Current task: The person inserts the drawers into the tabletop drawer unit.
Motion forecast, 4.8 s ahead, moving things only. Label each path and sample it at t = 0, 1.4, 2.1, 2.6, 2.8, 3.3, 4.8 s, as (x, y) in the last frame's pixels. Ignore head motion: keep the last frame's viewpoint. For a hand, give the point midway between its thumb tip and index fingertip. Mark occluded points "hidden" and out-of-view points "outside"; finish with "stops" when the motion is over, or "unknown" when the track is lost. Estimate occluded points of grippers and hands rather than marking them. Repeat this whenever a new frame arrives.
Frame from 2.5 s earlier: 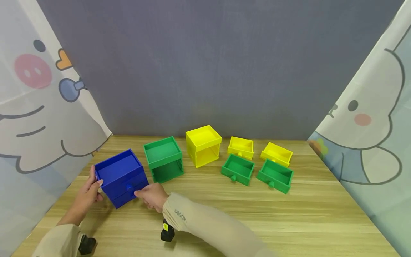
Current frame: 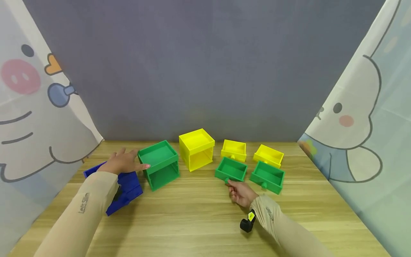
green plastic drawer: (231, 171) (223, 174) (207, 175) (191, 181) (186, 183) (179, 184) (172, 183)
right hand: (227, 186) (221, 192) (207, 195) (194, 201) (189, 203) (182, 204) (173, 203)

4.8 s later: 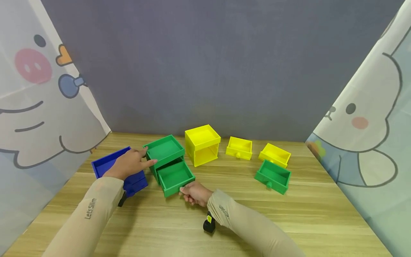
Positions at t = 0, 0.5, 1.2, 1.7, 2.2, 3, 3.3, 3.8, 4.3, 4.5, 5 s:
green plastic drawer: (176, 178) (176, 178) (177, 178) (177, 178) (177, 178) (175, 176) (175, 177) (175, 176) (173, 174) (172, 173) (171, 171)
right hand: (177, 197) (178, 197) (179, 197) (180, 197) (180, 196) (178, 192) (180, 192) (180, 191) (175, 188) (175, 185) (173, 183)

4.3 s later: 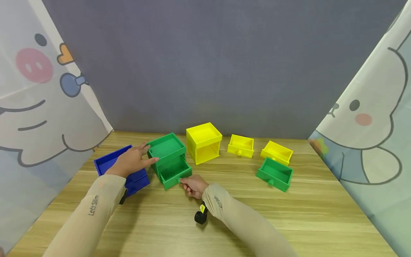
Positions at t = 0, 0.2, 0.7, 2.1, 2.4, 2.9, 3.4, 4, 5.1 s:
right hand: (177, 186) (176, 183) (174, 181) (172, 179) (178, 181) (198, 187) (234, 189) (264, 190) (272, 183)

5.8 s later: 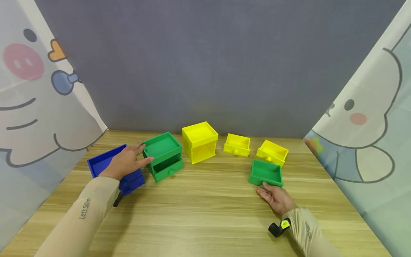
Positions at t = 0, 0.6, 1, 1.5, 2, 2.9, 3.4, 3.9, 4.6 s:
green plastic drawer: (266, 173) (252, 175) (236, 176) (218, 177) (209, 177) (189, 172) (183, 172) (177, 173) (174, 174)
right hand: (264, 187) (256, 191) (241, 195) (223, 196) (213, 195) (193, 191) (186, 190) (179, 191) (177, 192)

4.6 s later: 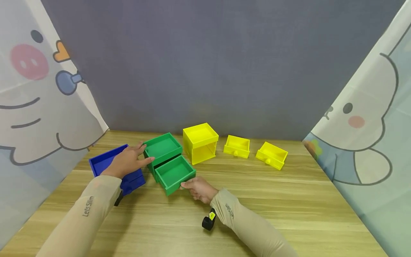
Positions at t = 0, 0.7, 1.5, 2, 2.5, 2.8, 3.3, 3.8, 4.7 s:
right hand: (178, 192) (178, 190) (177, 189) (175, 189) (176, 188) (176, 188) (175, 187) (174, 185) (172, 180)

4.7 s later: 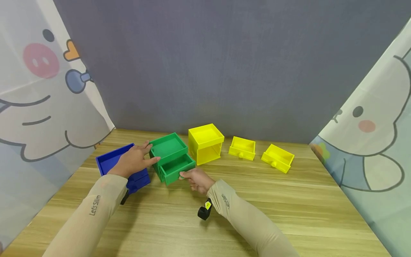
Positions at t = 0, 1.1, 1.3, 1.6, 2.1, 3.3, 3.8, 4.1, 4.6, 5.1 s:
left hand: (152, 154) (152, 154) (152, 154) (152, 154) (152, 154) (152, 154) (152, 154) (152, 154) (152, 154) (176, 145)
right hand: (176, 180) (173, 177) (173, 176) (172, 176) (173, 177) (174, 174) (171, 171) (171, 170) (177, 170) (242, 165)

